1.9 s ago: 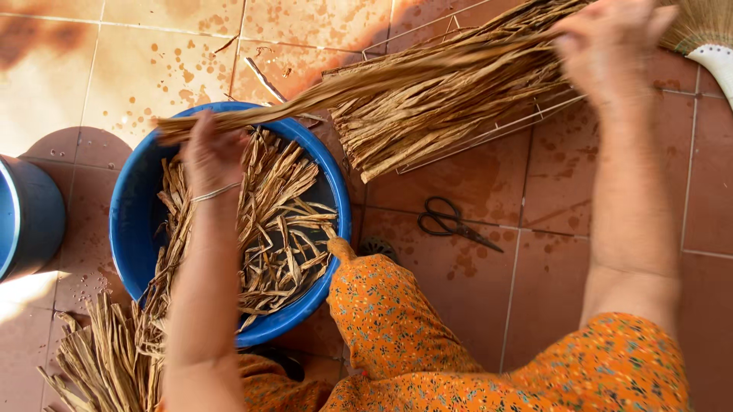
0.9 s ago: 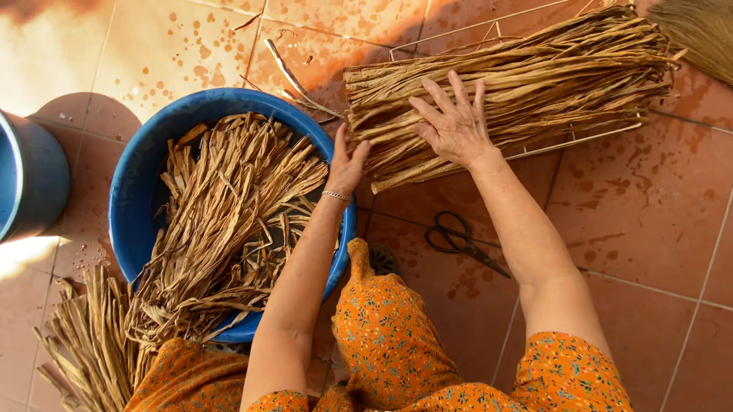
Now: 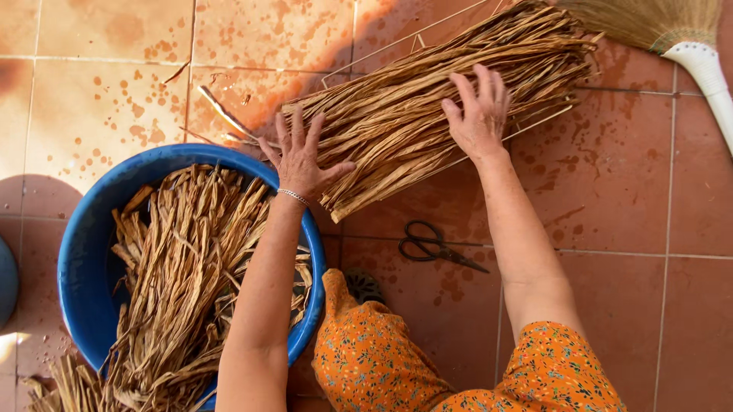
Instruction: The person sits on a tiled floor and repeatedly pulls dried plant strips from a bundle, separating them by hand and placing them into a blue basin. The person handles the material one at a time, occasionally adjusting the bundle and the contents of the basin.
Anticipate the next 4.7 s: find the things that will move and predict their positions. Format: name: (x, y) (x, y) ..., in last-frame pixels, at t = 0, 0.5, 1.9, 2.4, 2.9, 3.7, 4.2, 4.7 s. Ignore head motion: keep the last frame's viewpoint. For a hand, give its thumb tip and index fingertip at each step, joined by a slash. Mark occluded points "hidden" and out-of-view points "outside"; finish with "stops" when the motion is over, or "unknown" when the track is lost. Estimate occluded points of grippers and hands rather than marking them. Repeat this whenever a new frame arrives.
left hand: (353, 168)/(321, 118) (342, 147)/(328, 115) (345, 207)/(327, 198) (190, 225)/(175, 222) (185, 249)/(172, 245) (187, 261)/(177, 252) (181, 257)/(171, 247) (187, 250)/(181, 246)
right hand: (444, 99)/(452, 73) (423, 57)/(427, 26) (333, 160)/(320, 138) (165, 149)/(115, 121) (164, 187)/(119, 164) (173, 176)/(130, 154) (180, 177)/(128, 150) (173, 176)/(130, 161)

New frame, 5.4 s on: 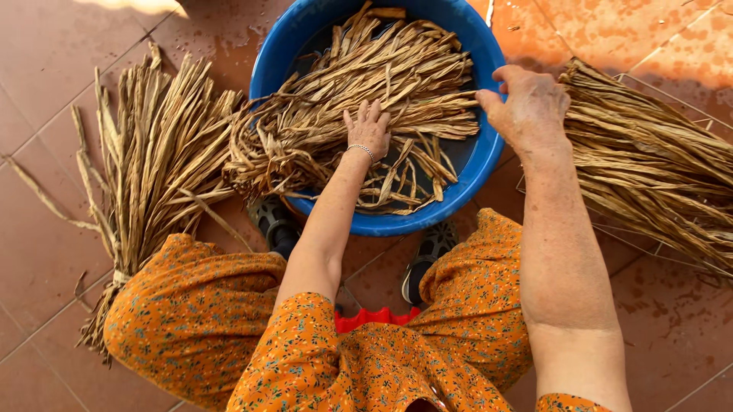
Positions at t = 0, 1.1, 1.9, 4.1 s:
small bunch of dried plant strips: hidden (473, 111) (505, 109) hidden
left hand: (386, 136)/(384, 115) (440, 139)/(434, 110) (503, 120)/(490, 125) (332, 207)/(348, 172)
right hand: (479, 97)/(497, 77) (483, 66)/(463, 67) (550, 46)/(531, 63) unknown

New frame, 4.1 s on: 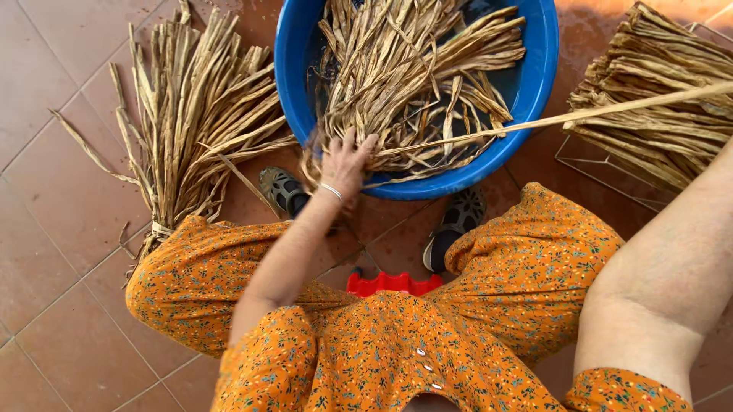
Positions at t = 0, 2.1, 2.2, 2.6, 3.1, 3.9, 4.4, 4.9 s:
small bunch of dried plant strips: hidden (574, 146) (585, 143) (587, 164) (600, 130) (593, 109) (531, 89) (513, 48)
left hand: (360, 167)/(377, 130) (408, 178)/(409, 177) (400, 173)/(399, 172) (361, 170)/(357, 166) (386, 154)/(395, 124) (413, 111)/(414, 103) (448, 79)/(447, 82) (457, 94)/(458, 67)

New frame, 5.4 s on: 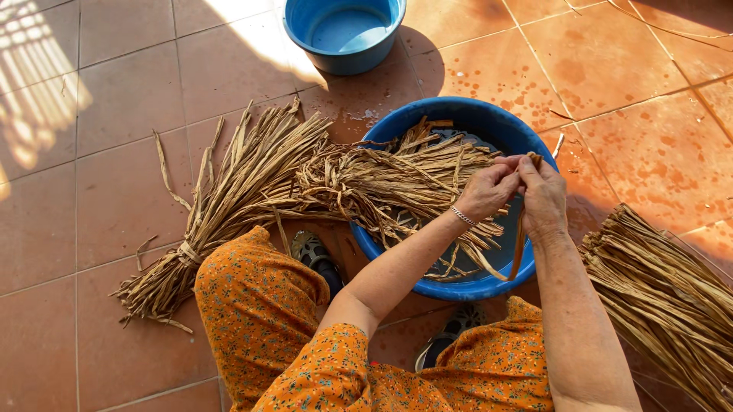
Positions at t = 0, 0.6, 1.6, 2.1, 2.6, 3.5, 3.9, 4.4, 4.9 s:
small bunch of dried plant strips: (521, 223) (546, 203) (577, 259) (564, 268) (551, 253) (522, 220) (541, 184) (552, 232) (592, 270)
left hand: (521, 177)/(520, 188) (540, 192)/(536, 204) (476, 254)/(471, 252) (386, 230)/(382, 229) (436, 224)/(438, 221) (545, 167)/(548, 177) (533, 173)/(525, 179) (470, 234)/(468, 236) (421, 239)/(423, 240)
right hand: (527, 161)/(511, 164) (588, 158)/(573, 160) outside/(722, 241) unknown

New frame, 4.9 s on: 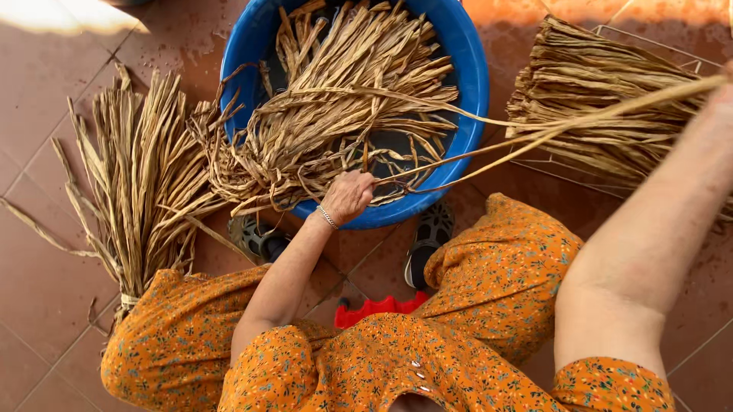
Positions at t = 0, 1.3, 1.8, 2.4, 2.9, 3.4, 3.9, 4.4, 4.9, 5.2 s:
small bunch of dried plant strips: (550, 132) (548, 99) (456, 135) (445, 115) (418, 137) (402, 133) (419, 149) (463, 127) (431, 133) (422, 130)
left hand: (368, 188)/(369, 187) (359, 103)/(361, 97) (348, 108)/(356, 69) (375, 189)/(388, 172) (355, 133)/(344, 99) (365, 103)/(364, 78) (376, 95)/(387, 92) (379, 106)/(385, 89) (383, 105)/(389, 107) (382, 105)/(389, 108)
right hand: outside outside/(703, 13) (426, 41)/(420, 55) (434, 21)/(436, 3) (376, 79)/(372, 68) (357, 94)/(360, 82) (378, 63)/(375, 79) (404, 58)/(412, 52) (395, 64)/(399, 64) (394, 49)/(400, 49)

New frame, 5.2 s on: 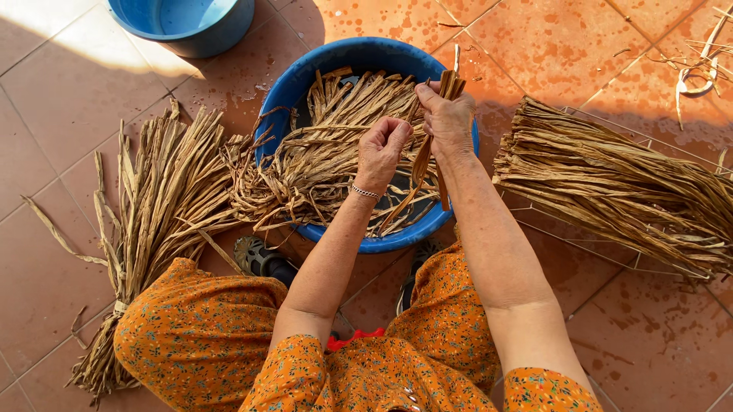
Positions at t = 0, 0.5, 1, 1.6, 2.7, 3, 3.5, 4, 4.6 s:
small bunch of dried plant strips: (433, 149) (435, 151) (468, 130) (516, 139) (488, 142) (467, 150) (452, 138) (452, 142) (466, 129)
left hand: (405, 125)/(409, 129) (409, 126)/(415, 129) (412, 157)/(418, 169) (381, 180)/(386, 188) (384, 172)/(379, 162) (374, 137)/(376, 129) (413, 134)/(411, 119) (429, 108)/(440, 115) (445, 151)/(448, 168)
right hand: (420, 84)/(424, 86) (417, 90)/(418, 100) (513, 58)/(503, 72) (629, 75)/(610, 83) (498, 72)/(495, 87) (443, 96)/(444, 101) (433, 92)/(436, 90) (436, 89)/(425, 92) (505, 71)/(492, 76)

